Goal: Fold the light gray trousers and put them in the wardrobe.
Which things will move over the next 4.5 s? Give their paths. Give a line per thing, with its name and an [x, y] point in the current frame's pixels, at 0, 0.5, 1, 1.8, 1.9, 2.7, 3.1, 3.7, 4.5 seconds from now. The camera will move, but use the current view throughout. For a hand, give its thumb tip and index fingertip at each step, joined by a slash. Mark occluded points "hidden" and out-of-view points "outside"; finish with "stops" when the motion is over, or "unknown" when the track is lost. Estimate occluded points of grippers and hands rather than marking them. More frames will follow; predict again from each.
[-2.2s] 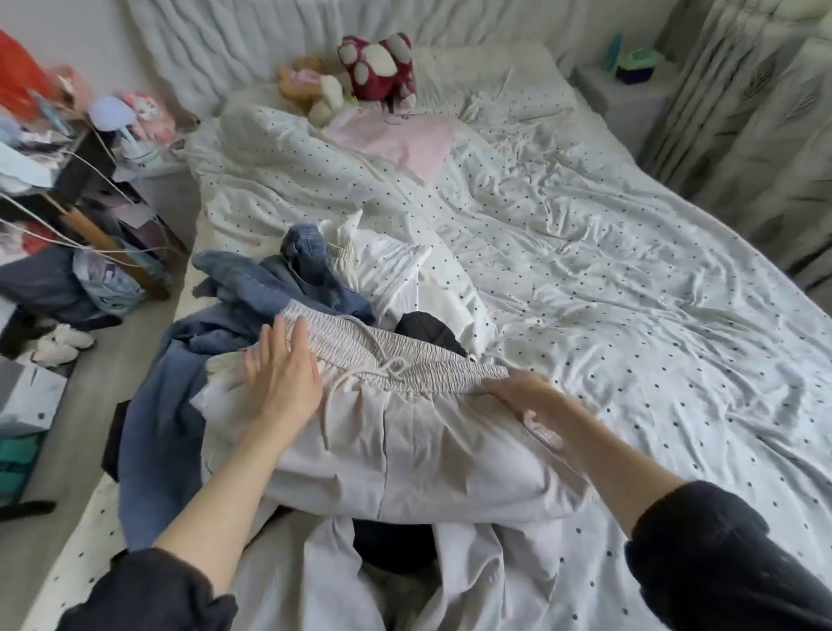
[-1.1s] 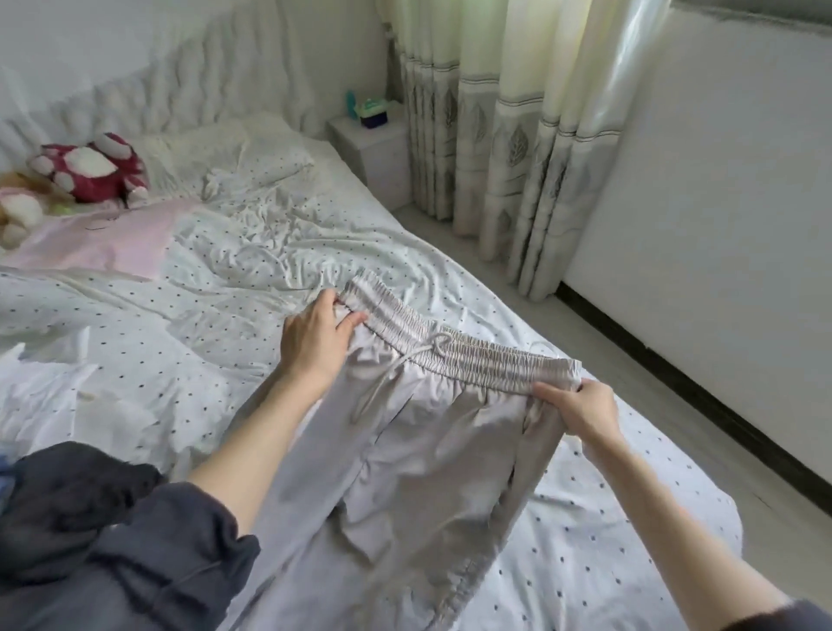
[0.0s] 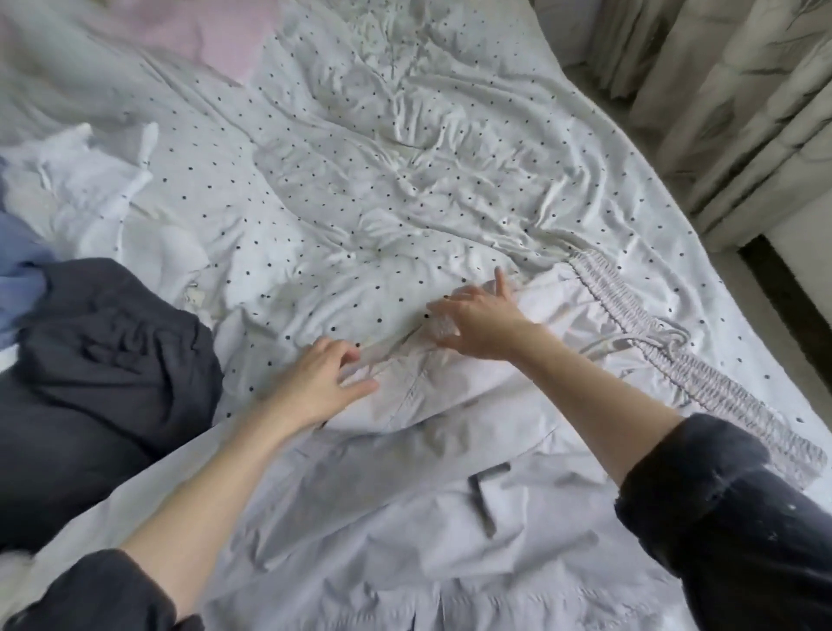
light gray trousers: [442, 488] [410, 481] [380, 486] [327, 520] [296, 529] [125, 551] [82, 523] [76, 517] [295, 516]
left hand: [375, 383]/[360, 361] [284, 405]/[292, 364] [233, 366]/[232, 350] outside/[17, 622] outside outside outside outside outside/[83, 625]
right hand: [434, 331]/[429, 302] [433, 274]/[437, 275] [391, 290]/[397, 266] [125, 506]/[126, 466] [68, 546]/[68, 504] outside outside outside [198, 618]/[195, 566]

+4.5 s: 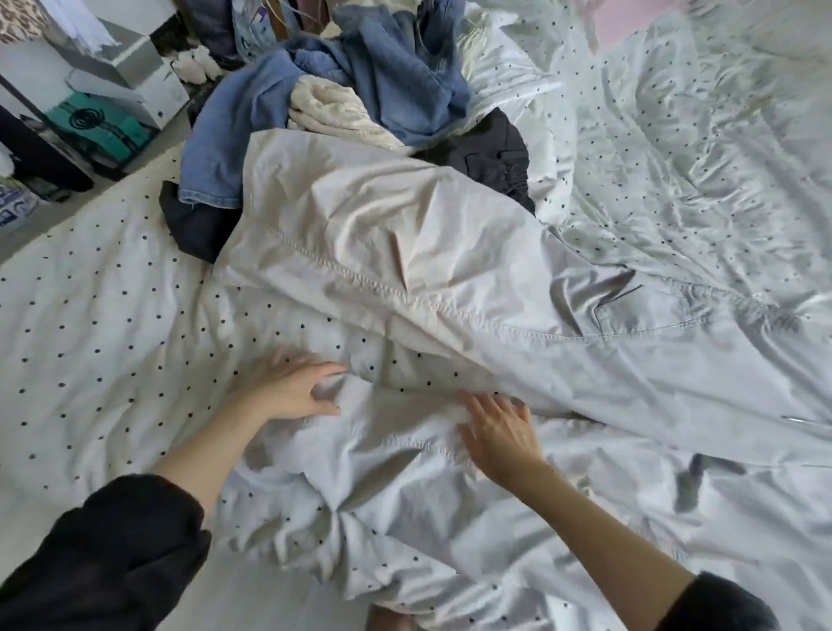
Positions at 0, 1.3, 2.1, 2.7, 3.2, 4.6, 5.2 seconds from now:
light gray trousers: [572, 403] [482, 431] [489, 438] [499, 448] [530, 439] [664, 489] [654, 369]
left hand: [341, 407]/[341, 368] [194, 436]/[183, 446] [134, 502]/[145, 502] [175, 497]/[169, 496] [321, 523]/[322, 488] [613, 559]/[612, 547] [625, 260]/[616, 262]
right hand: [458, 421]/[458, 385] [357, 511]/[345, 480] [301, 572]/[311, 539] [393, 560]/[384, 511] [532, 619]/[519, 559] outside outside

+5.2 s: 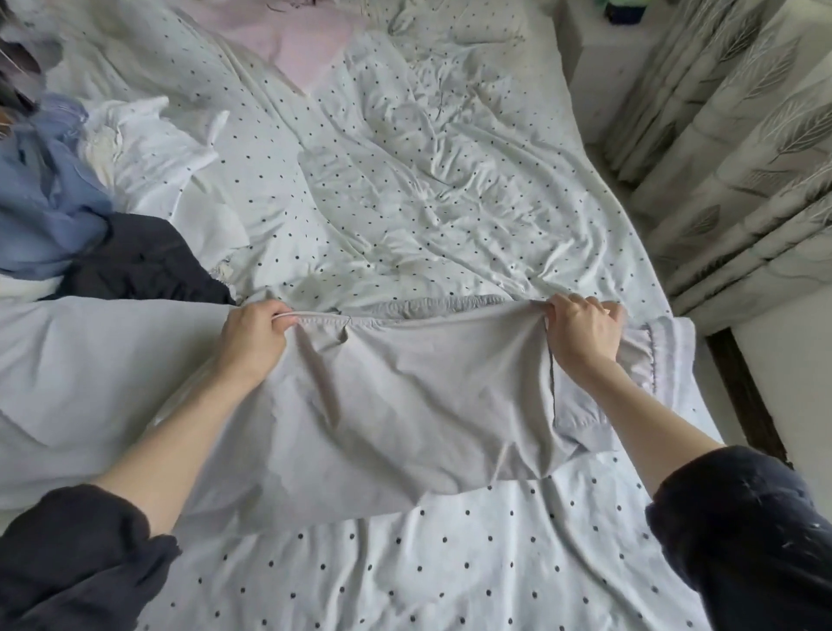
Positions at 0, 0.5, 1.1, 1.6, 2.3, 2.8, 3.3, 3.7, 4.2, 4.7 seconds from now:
light gray trousers: [351, 410] [350, 394] [346, 400] [253, 433] [197, 455] [171, 448] [179, 369] [192, 371] [114, 375] [133, 394]
left hand: [287, 315]/[288, 317] [292, 328]/[283, 317] [140, 524]/[115, 483] [14, 524]/[25, 511] outside outside outside outside outside outside
right hand: [560, 305]/[557, 311] [434, 325]/[442, 292] [248, 461]/[229, 414] [138, 502]/[158, 498] outside outside outside [33, 301]/[70, 308] outside outside

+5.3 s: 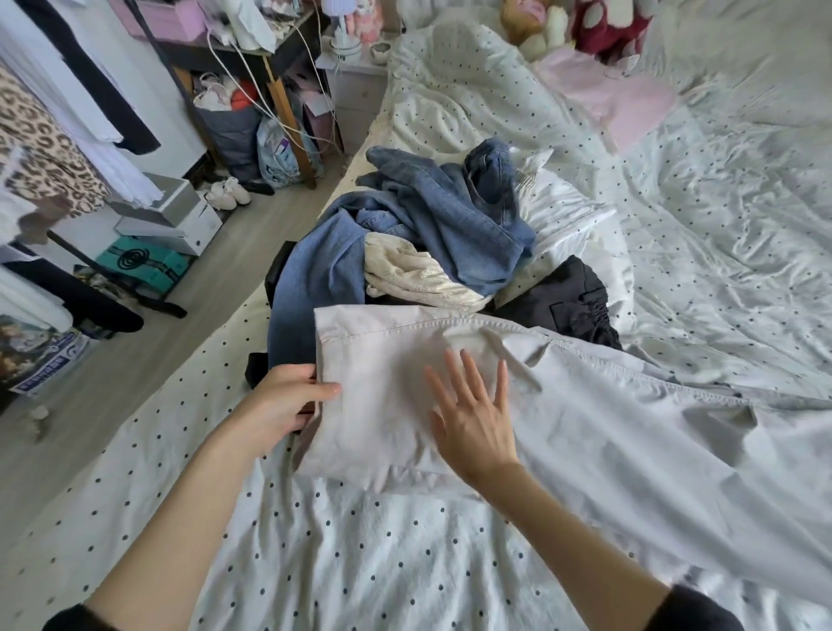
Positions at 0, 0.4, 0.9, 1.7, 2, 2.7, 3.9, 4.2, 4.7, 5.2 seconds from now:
light gray trousers: [624, 449] outside [810, 508] [729, 492] [820, 514] outside outside outside outside outside
left hand: [340, 391]/[348, 377] [591, 408]/[597, 379] [514, 431]/[527, 407] [501, 477]/[496, 438] [615, 477]/[589, 389] [692, 462]/[705, 424] [627, 484]/[613, 470] [682, 477]/[680, 444] outside [815, 516]/[814, 475]
right hand: [432, 419]/[431, 373] [645, 439]/[628, 415] [632, 452]/[619, 422] [545, 490]/[545, 427] [634, 496]/[628, 449] [780, 492]/[778, 450] [708, 514]/[701, 477] [755, 507]/[728, 486] outside outside

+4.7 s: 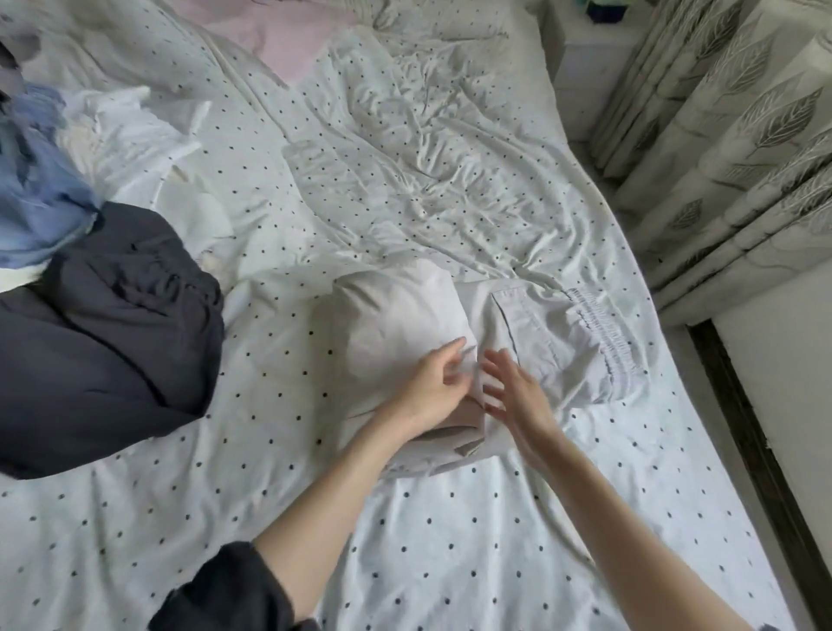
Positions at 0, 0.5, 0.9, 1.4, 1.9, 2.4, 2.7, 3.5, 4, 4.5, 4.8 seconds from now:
light gray trousers: [468, 358] [484, 363] [481, 360] [493, 339] [508, 365] [497, 377] [500, 376] [506, 374] [513, 372] [631, 494] outside
left hand: [465, 373]/[464, 336] [368, 395]/[367, 358] [353, 391]/[347, 373] [485, 331]/[471, 300] [517, 400]/[521, 357] [470, 401]/[464, 360] [471, 402]/[469, 360] [454, 362]/[450, 360] [459, 355]/[454, 354] [554, 420]/[550, 411] outside
right hand: [494, 349]/[471, 350] [437, 401]/[431, 373] [408, 394]/[403, 352] [493, 333]/[461, 341] [558, 343]/[564, 310] [510, 365]/[518, 333] [514, 364]/[525, 329] [552, 376]/[572, 377] [568, 374]/[585, 373] [726, 541]/[799, 587] outside

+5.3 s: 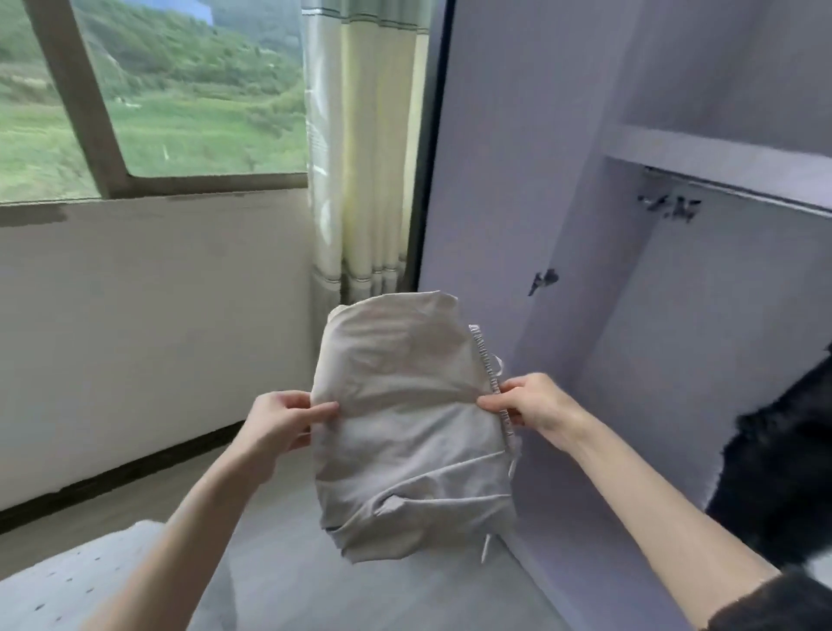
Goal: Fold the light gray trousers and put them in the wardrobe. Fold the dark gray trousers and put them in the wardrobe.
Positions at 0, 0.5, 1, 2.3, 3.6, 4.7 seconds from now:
light gray trousers: [410, 423] [684, 252] outside [794, 124] [780, 92] hidden
left hand: [341, 406]/[337, 413] [613, 218]/[602, 224] [781, 56]/[765, 62] [785, 122]/[776, 118] [733, 82]/[741, 65] outside
right hand: [478, 409]/[479, 405] [777, 250]/[781, 251] outside [831, 136]/[818, 122] [782, 84]/[770, 76] outside

